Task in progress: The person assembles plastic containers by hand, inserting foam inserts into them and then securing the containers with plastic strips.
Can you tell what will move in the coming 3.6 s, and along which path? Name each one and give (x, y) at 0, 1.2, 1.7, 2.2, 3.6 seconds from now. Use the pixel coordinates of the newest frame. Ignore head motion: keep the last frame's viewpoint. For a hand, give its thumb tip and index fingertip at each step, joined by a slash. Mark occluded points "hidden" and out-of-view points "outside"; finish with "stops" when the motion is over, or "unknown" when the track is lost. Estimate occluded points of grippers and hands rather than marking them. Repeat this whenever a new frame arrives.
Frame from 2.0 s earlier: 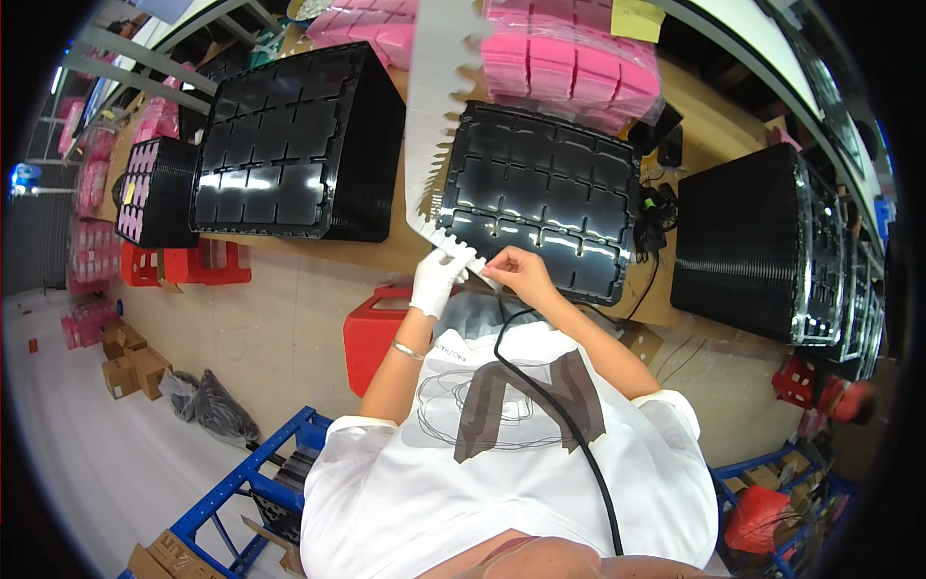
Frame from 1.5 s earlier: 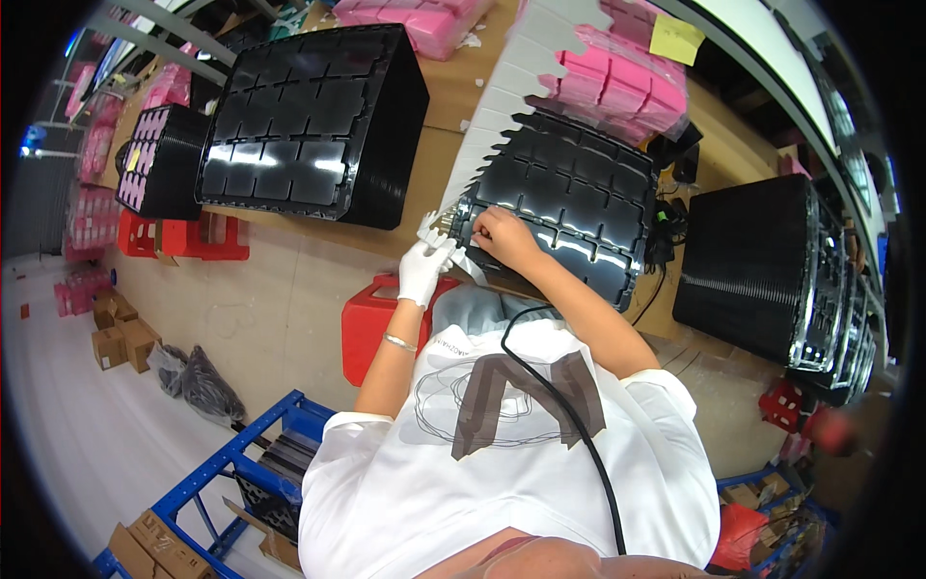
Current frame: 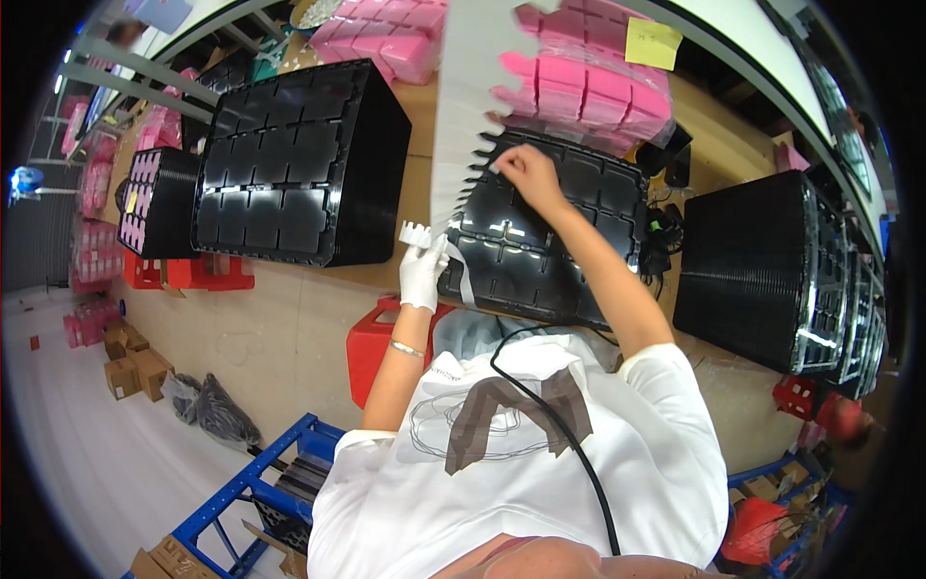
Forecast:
long white adhesive tab strip: (457, 138) (437, 137) (419, 154) (407, 176) (409, 179)
left hand: (443, 239)/(439, 232) (455, 243)/(447, 236) (489, 240)/(493, 237) (516, 246)/(518, 249) (516, 261)/(519, 265)
right hand: (499, 170)/(502, 166) (498, 159)/(503, 156) (507, 252)/(507, 250) (620, 194)/(625, 193) (620, 180)/(625, 181)

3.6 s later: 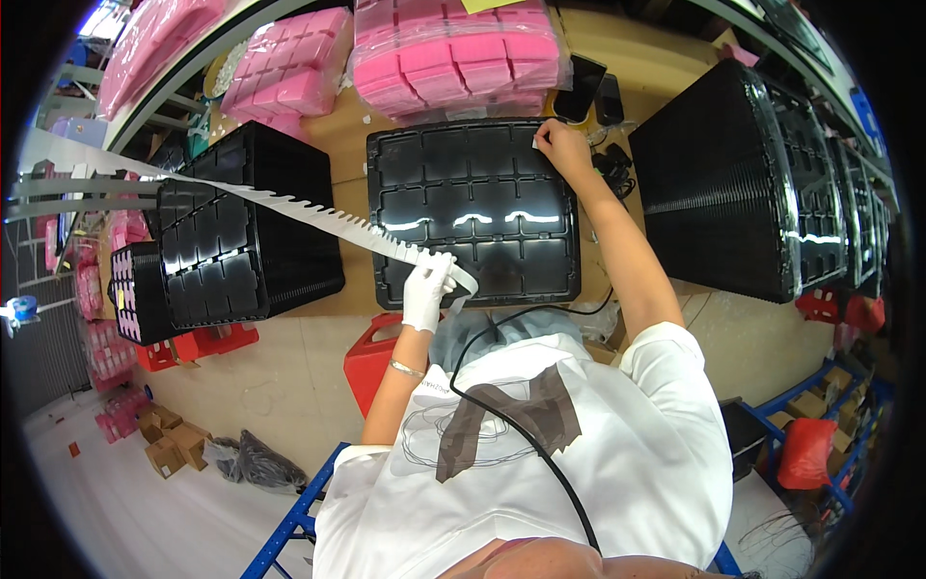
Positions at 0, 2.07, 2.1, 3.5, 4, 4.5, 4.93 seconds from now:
long white adhesive tab strip: (318, 217) (372, 305) (374, 307) (178, 339) (117, 274) stops
pink slotted foam sheet: hidden hidden hidden hidden hidden (446, 65) (458, 119)
left hand: (445, 259)/(451, 261) (461, 273)/(465, 274) (461, 272)/(465, 274) (425, 335)/(424, 332) (373, 291)/(367, 287) (466, 82)/(463, 66) (469, 88)/(467, 65)
right hand: (537, 139)/(544, 138) (555, 266)/(562, 264) (555, 266)/(561, 264) (496, 90)/(494, 78) (476, 63)/(478, 51) (466, 67)/(466, 56) (553, 132)/(568, 120)

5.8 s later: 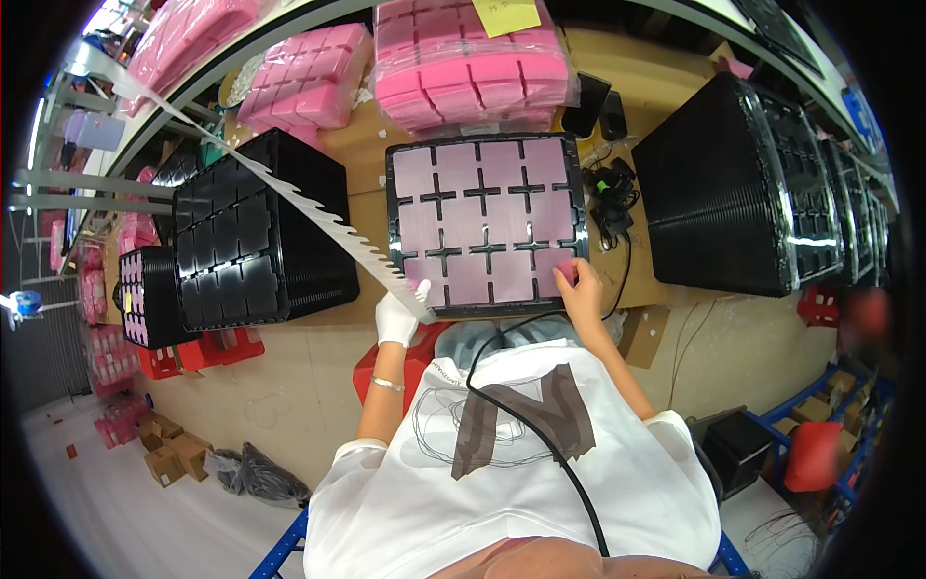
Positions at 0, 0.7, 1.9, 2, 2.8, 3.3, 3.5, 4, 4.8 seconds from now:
black plastic tray: (486, 221) (486, 221) (486, 221) (486, 221) (486, 221) (483, 223) (425, 224) (125, 300) (227, 236)
pink slotted foam sheet: (486, 220) (487, 222) (487, 222) (487, 222) (487, 222) (488, 215) (431, 221) (112, 314) hidden
left hand: (427, 288)/(412, 288) (412, 231)/(391, 211) (433, 192)/(415, 164) (433, 212)/(414, 183) (417, 303)/(412, 285) (420, 283)/(405, 273) (339, 299)/(326, 290) (148, 427)/(131, 424) (309, 273)/(285, 264)
right hand: (557, 272)/(565, 269) (501, 216)/(502, 190) (546, 178)/(554, 153) (556, 199)/(562, 172) (576, 289)/(580, 265) (581, 268)/(599, 249) (602, 254)/(611, 234) (580, 225)/(580, 205) (563, 238)/(560, 221)

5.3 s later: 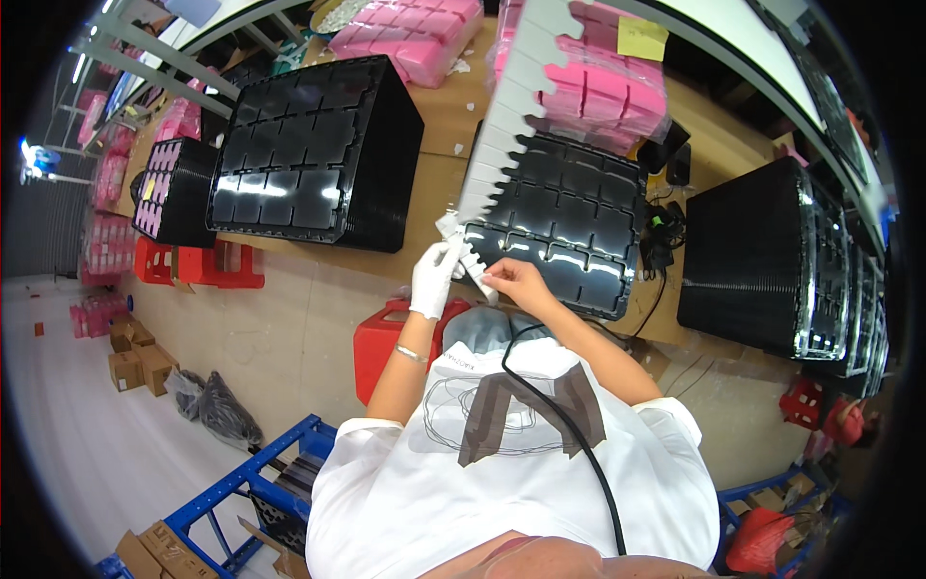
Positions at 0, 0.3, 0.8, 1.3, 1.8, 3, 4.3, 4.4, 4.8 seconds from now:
long white adhesive tab strip: (499, 138) (429, 153) (480, 144) (494, 159) (499, 153) (443, 121) (427, 147) (437, 143) (436, 157)
left hand: (457, 250)/(463, 251) (466, 264)/(465, 256) (445, 261)/(443, 263) (453, 264)/(451, 266) (450, 260)/(450, 258) (449, 237)/(446, 237) (509, 240)/(512, 239) stops
right hand: (484, 283)/(485, 278) (482, 282)/(485, 280) (474, 258)/(476, 254) (473, 255)/(478, 250) (474, 252)/(477, 250) (496, 145)/(501, 141) (533, 256)/(540, 253) (564, 234)/(568, 232) (618, 180)/(623, 179)

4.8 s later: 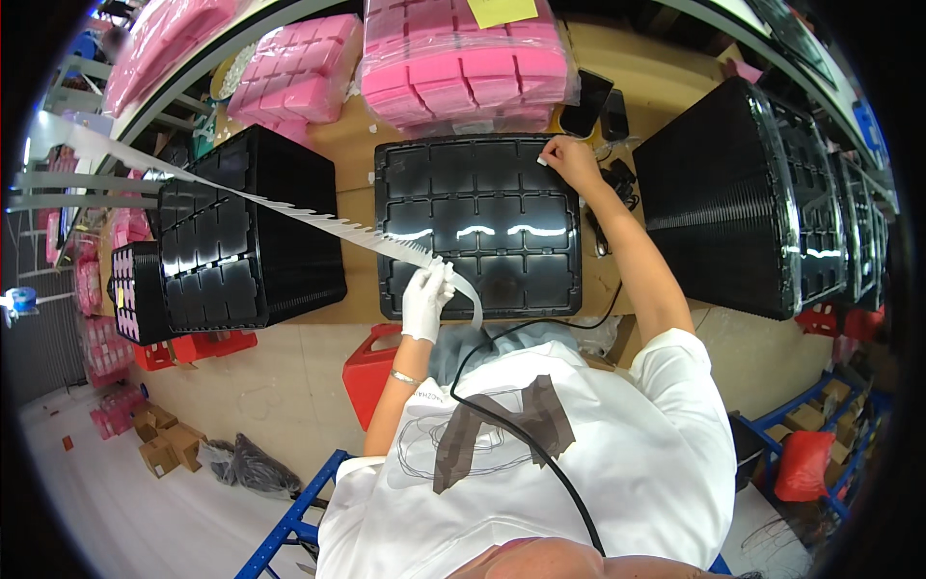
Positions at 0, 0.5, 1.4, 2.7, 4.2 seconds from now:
long white adhesive tab strip: (318, 220) (282, 222) (351, 230) (341, 262) (206, 233)
left hand: (438, 268)/(443, 263) (436, 266)/(439, 266) (463, 275)/(465, 272) (439, 288)/(444, 284) (424, 358)/(414, 342)
right hand: (544, 159)/(550, 155) (544, 156)/(550, 154) (478, 287)/(481, 285) (556, 287)/(561, 282) (485, 79)/(484, 66)

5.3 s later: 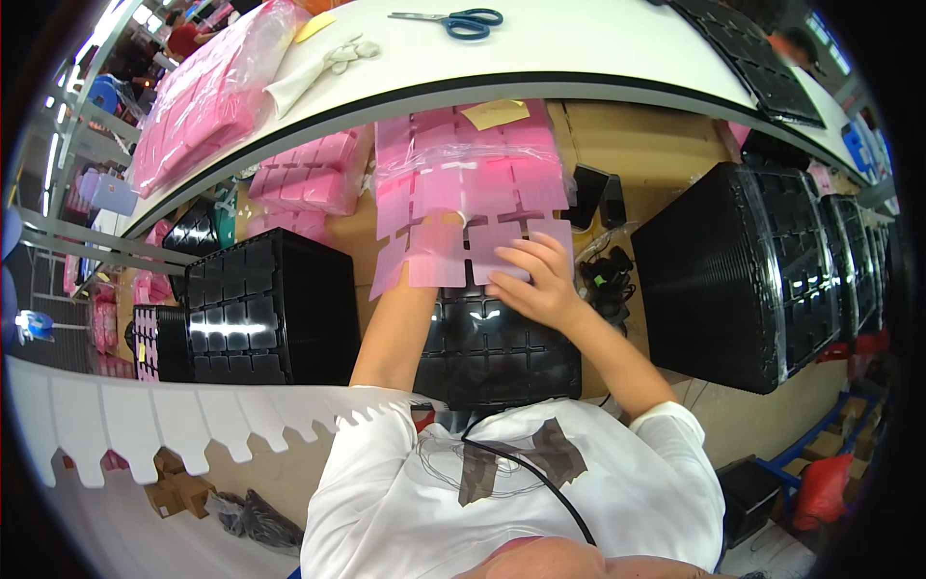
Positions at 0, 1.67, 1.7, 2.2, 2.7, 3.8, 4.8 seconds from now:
black plastic tray: (489, 326) (489, 326) (489, 326) (489, 326) (489, 326) (487, 321) (235, 342)
pink slotted foam sheet: (470, 224) (488, 324) (488, 324) (488, 324) (488, 324) (491, 318) hidden
left hand: (473, 209)/(462, 191) (415, 331)/(393, 311) (420, 321)/(402, 299) (439, 291)/(424, 265) (432, 409)/(434, 382) (402, 370)/(405, 373) (290, 364)/(281, 357)
right hand: (504, 279)/(509, 258) (566, 320)/(582, 297) (562, 309)/(574, 286) (542, 283)/(553, 256) (562, 405)/(558, 383) (572, 359)/(589, 342) (587, 338)/(584, 322)

